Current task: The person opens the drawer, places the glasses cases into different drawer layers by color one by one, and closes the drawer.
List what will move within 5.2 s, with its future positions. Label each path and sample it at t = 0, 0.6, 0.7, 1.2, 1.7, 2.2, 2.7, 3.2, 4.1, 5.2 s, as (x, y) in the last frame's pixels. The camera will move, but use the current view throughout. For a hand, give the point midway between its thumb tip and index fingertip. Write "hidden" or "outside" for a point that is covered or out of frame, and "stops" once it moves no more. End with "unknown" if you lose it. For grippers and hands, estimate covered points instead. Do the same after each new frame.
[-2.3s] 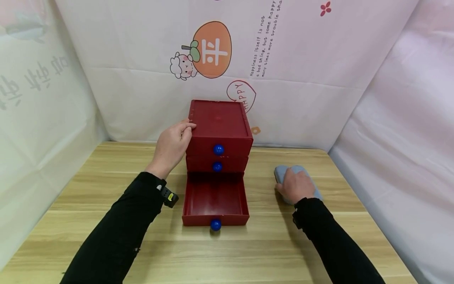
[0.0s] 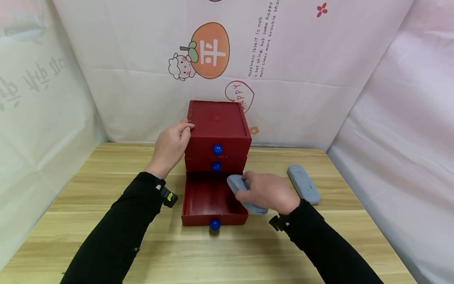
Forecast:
blue-gray glasses case: (245, 194) (236, 193) (235, 193) (232, 193) (229, 190) hidden hidden hidden (232, 192) (234, 195)
right hand: (247, 188) (238, 188) (238, 188) (234, 189) (232, 189) (228, 188) (228, 185) (231, 186) (235, 190) (289, 183)

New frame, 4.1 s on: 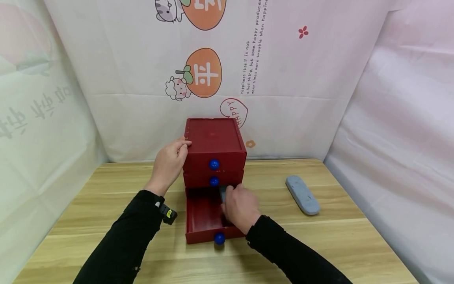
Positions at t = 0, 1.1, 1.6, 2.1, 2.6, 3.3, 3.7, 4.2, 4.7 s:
blue-gray glasses case: (303, 196) (303, 196) (302, 194) (301, 194) (302, 194) (301, 194) (300, 194) (298, 190) (288, 184)
right hand: (233, 202) (285, 192) (298, 188) (301, 196) (303, 194) (303, 193) (303, 194) (300, 187) (290, 177)

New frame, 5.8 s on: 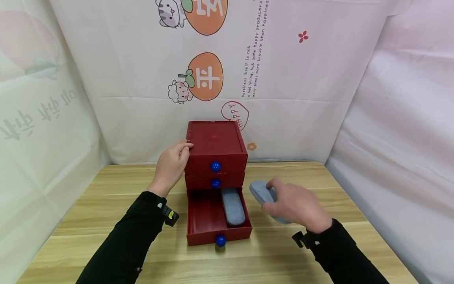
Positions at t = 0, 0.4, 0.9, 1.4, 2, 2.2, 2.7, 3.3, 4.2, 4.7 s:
blue-gray glasses case: (270, 202) (256, 212) (234, 214) (223, 212) (216, 209) stops
right hand: (270, 197) (257, 208) (236, 211) (225, 209) (219, 206) (217, 208) (215, 207) stops

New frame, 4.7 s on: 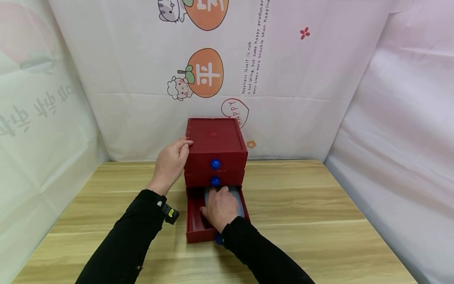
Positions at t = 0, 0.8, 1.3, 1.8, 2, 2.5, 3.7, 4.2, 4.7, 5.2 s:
red drawer with blue knob: (218, 216) (218, 216) (218, 216) (218, 216) (218, 216) (218, 216) (218, 216) (218, 215) (217, 212) (216, 205)
right hand: (213, 205) (217, 212) (216, 224) (216, 236) (215, 238) (216, 241) (223, 245) (223, 243) (223, 235) (221, 222)

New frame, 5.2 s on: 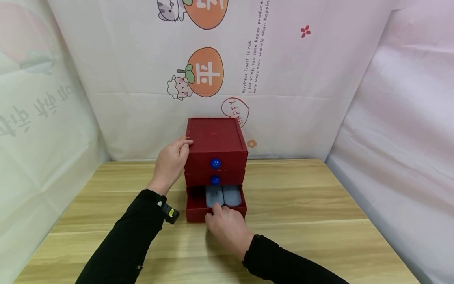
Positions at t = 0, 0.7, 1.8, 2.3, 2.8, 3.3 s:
red drawer with blue knob: (216, 205) (215, 199) (214, 194) stops
right hand: (222, 221) (221, 211) (221, 203) (218, 199) stops

